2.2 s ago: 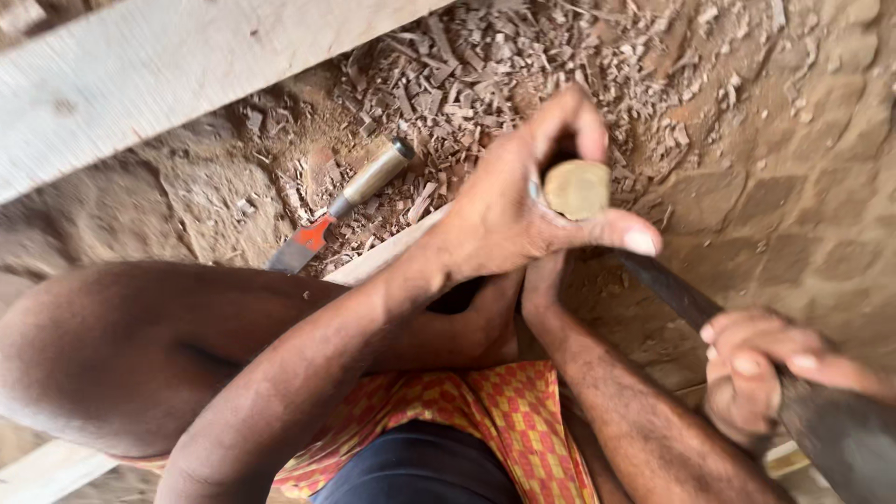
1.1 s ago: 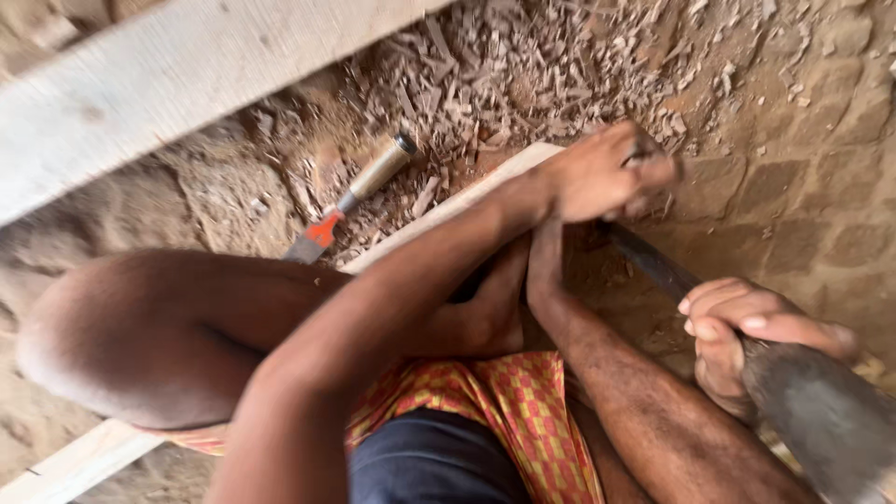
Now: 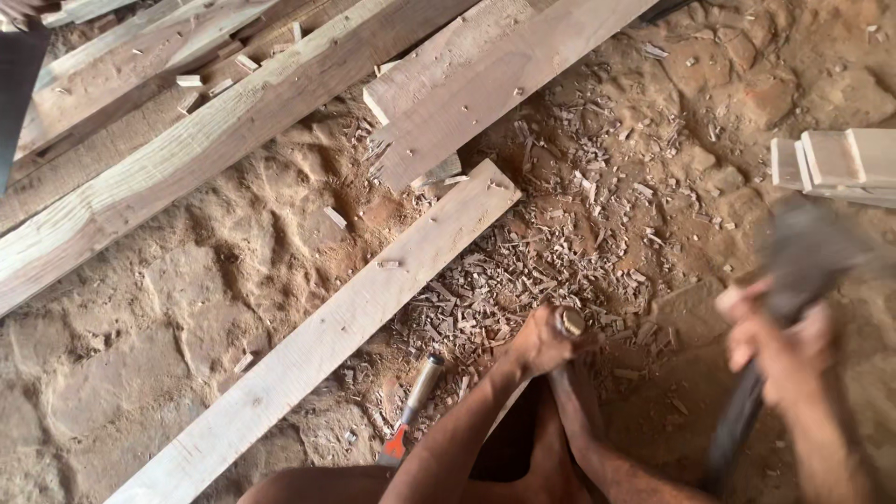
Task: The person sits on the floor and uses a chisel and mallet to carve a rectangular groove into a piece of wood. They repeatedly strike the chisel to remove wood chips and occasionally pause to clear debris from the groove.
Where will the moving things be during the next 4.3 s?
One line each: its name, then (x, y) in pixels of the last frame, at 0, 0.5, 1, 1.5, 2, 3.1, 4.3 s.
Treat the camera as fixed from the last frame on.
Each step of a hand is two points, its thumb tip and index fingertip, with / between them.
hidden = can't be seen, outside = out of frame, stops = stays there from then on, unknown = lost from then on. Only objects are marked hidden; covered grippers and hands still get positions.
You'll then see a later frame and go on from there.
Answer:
narrow chisel with wooden handle: (567, 323) (549, 343) (527, 431) (543, 407) (577, 370) (562, 355) (401, 384)
iron adze hammer with long dark handle: (784, 301) (661, 341) (783, 394) (794, 442) (776, 431) (635, 343) (714, 343)
left hand: (587, 335)/(582, 332) (586, 353)/(581, 348) (564, 444)/(541, 441) (572, 400)/(570, 395) (594, 380)/(587, 347) (598, 371)/(591, 335) (455, 358)/(441, 366)
right hand: (728, 303)/(732, 303) (618, 380)/(631, 365) (725, 375)/(750, 369) (755, 420)/(782, 420) (729, 415)/(743, 404) (619, 394)/(639, 376) (631, 337)/(647, 333)

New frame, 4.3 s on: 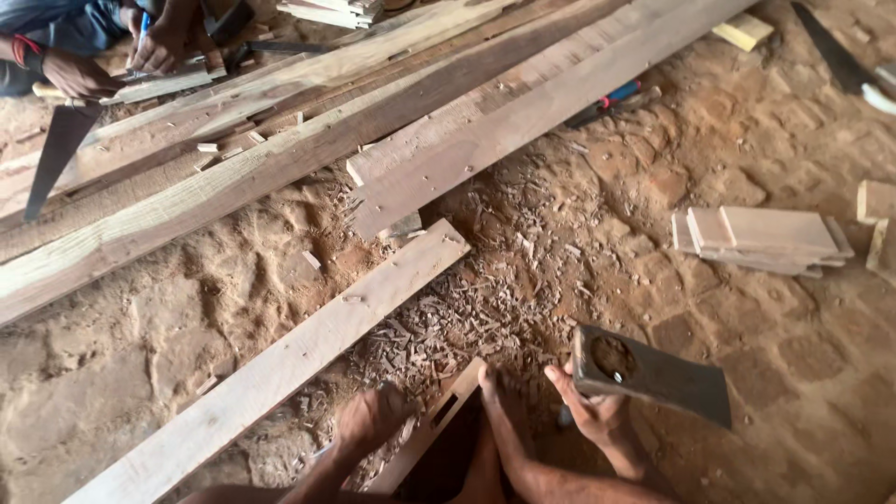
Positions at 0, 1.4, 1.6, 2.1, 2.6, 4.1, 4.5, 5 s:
narrow chisel with wooden handle: (357, 431) (407, 417) (398, 420) (396, 383) (413, 403) (517, 409) (474, 439) (414, 481)
iron adze hammer with long dark handle: (623, 375) (660, 399) (672, 399) (668, 400) (649, 391) (692, 407) (556, 412) (636, 412)
left hand: (411, 406)/(397, 415) (454, 416)/(445, 403) (445, 415)/(443, 414) (446, 376)/(438, 359) (471, 398)/(456, 395) (529, 421)/(517, 395) (502, 435)/(502, 410) (455, 448)/(451, 449)
right hand: (557, 371)/(570, 368) (599, 392)/(615, 384) (613, 392)/(631, 382) (617, 389)/(637, 388) (536, 368)/(530, 361) (656, 391)/(681, 385) (571, 396)/(576, 396) (574, 393)/(590, 388)

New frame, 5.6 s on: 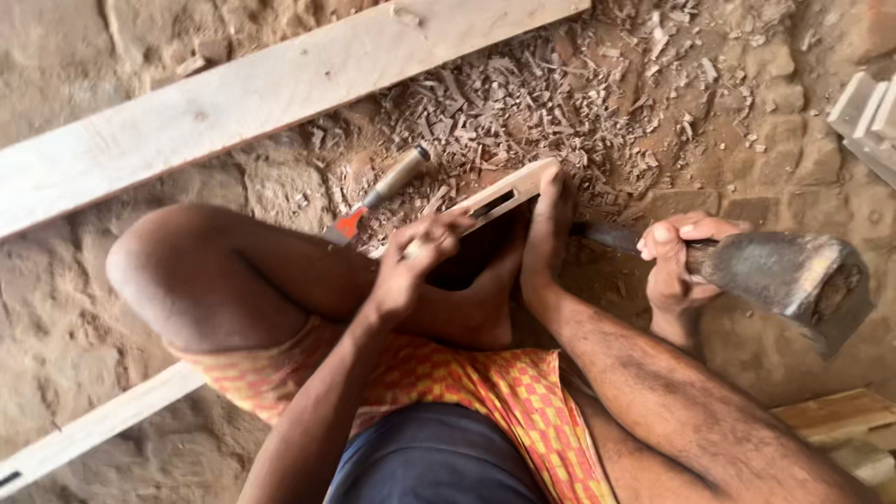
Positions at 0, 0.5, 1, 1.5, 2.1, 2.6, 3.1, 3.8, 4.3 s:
narrow chisel with wooden handle: (437, 235) (439, 243) (453, 231) (447, 182) (443, 268) (443, 262) (436, 253) stops
iron adze hammer with long dark handle: (735, 263) (748, 298) (760, 285) (770, 305) (727, 323) (719, 318) (547, 343) (498, 237) (677, 274)
left hand: (443, 252)/(448, 254) (452, 240)/(461, 228) (452, 245)/(459, 243) (477, 165)/(455, 155) (486, 261)/(465, 252) (479, 264)/(465, 249) (460, 265)/(458, 236) (463, 262)/(462, 220) (453, 253)/(429, 274)
right hand: (666, 228)/(694, 228) (689, 253)/(720, 254) (696, 245)/(733, 250) (707, 259)/(743, 264) (671, 280)/(708, 279) (653, 271)/(684, 271) (521, 276)/(523, 253) (495, 226)/(496, 205) (614, 189)/(604, 163)

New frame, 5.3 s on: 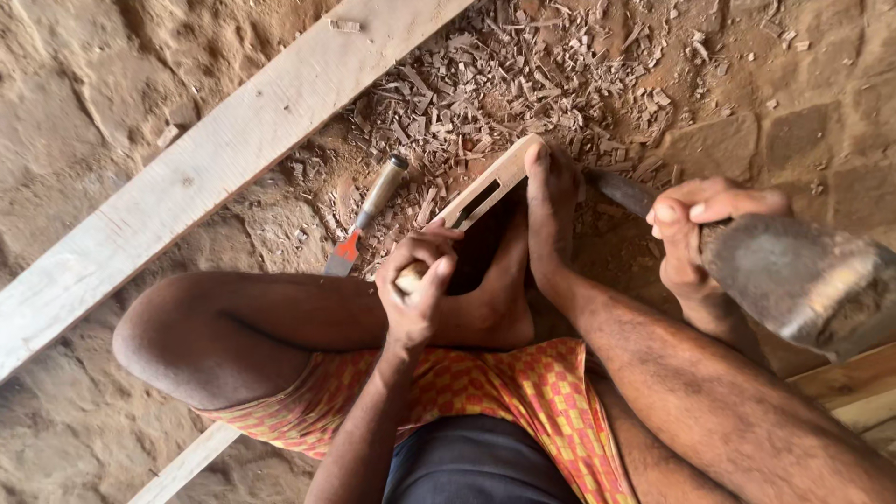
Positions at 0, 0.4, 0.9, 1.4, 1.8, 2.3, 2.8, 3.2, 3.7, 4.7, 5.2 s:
narrow chisel with wooden handle: (424, 263) (440, 263) (443, 274) (447, 270) (434, 269) (453, 227) (459, 211) (436, 224) (449, 232) (415, 201) (449, 180)
iron adze hammer with long dark handle: (742, 252) (752, 275) (664, 285) (510, 328) (469, 329) (483, 331) (638, 188) (744, 194) (760, 216) (825, 204) (788, 268)
left hand: (451, 262)/(442, 258) (483, 279)/(447, 240) (477, 254)/(470, 247) (482, 248)/(472, 240) (469, 251)/(462, 244) (478, 226)/(480, 205) (509, 212)/(496, 203) (461, 206)/(456, 200) (440, 222)/(448, 229) (384, 228)/(396, 174) (516, 161)/(497, 159)
right hand: (539, 154)/(530, 153) (547, 158)/(541, 152) (543, 222)/(538, 187) (482, 318)/(485, 311) (468, 291)/(475, 286) (467, 321)/(467, 278) (584, 171)/(590, 154) (656, 160)/(683, 158) (661, 182)/(700, 182) (718, 176)/(764, 171) (716, 252)/(756, 220)

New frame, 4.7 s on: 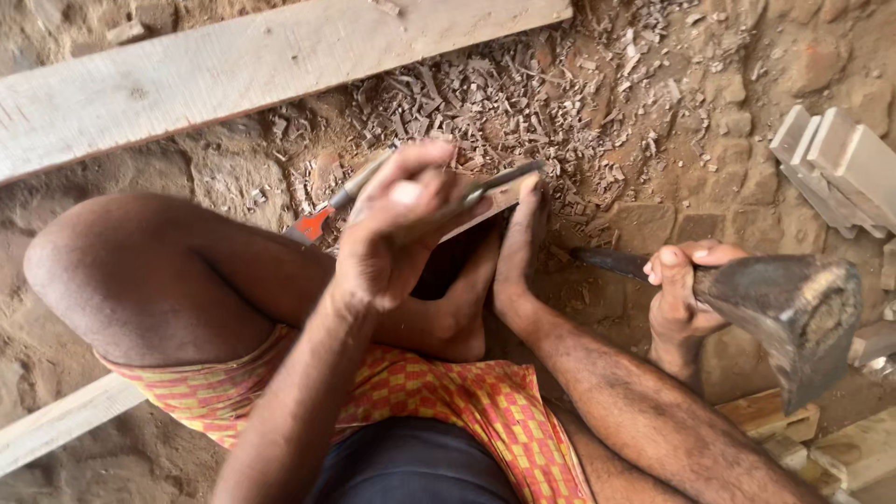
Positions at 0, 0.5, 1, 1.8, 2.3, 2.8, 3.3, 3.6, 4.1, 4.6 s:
narrow chisel with wooden handle: (455, 199) (436, 190) (543, 169) (539, 216) (451, 227) (450, 228) (449, 230) (434, 245) (445, 231) (521, 173)
iron adze hammer with long dark handle: (742, 291) (717, 334) (731, 344) (708, 269) (602, 274) (610, 267) (717, 293) (740, 307) (764, 308) (749, 342)
left hand: (418, 215)/(441, 167) (504, 191)/(486, 184) (587, 195)/(553, 179) (566, 242)/(559, 210) (474, 246)/(483, 219) (512, 177)/(511, 168) (471, 230)/(453, 260) (431, 250)/(430, 272) (437, 244)/(429, 274) (585, 192)/(545, 177)
right hand: (671, 251)/(705, 256) (666, 310)/(697, 292) (690, 315)/(734, 317) (650, 257)/(686, 237) (546, 236)/(550, 225) (552, 228)/(564, 224) (662, 246)/(696, 258) (701, 263)/(735, 273) (713, 262)/(746, 275) (704, 298)/(746, 308)

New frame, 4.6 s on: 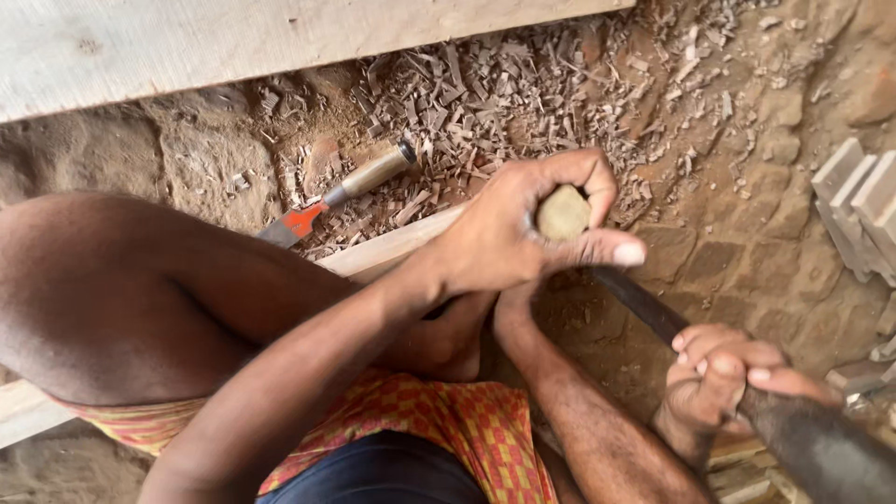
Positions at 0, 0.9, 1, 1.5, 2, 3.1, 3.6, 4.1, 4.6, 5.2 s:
narrow chisel with wooden handle: (563, 216) (576, 210) (577, 210) (581, 208) (565, 217) (626, 174) (585, 204) (638, 254) (523, 278) (613, 249)
iron adze hammer with long dark handle: (770, 413) (608, 299) (584, 261) (725, 366) (699, 302) (761, 371) (767, 410) (778, 390) (730, 307) (772, 388)
left hand: (639, 257)/(591, 225) (542, 261)/(560, 224) (503, 254)/(535, 216) (585, 223)/(600, 197) (544, 239)/(575, 191) (626, 180)/(608, 176) (640, 245)/(585, 234) (649, 305)/(621, 272) (574, 305)/(583, 277) (628, 288)/(627, 264)
right hand: (729, 354)/(774, 375) (612, 276)/(609, 256) (551, 284)/(556, 260) (659, 311)/(680, 315) (495, 238)/(518, 245) (727, 306)/(758, 324) (753, 355)/(778, 363) (761, 353)/(782, 344) (644, 296)/(675, 296) (733, 327)/(770, 346)

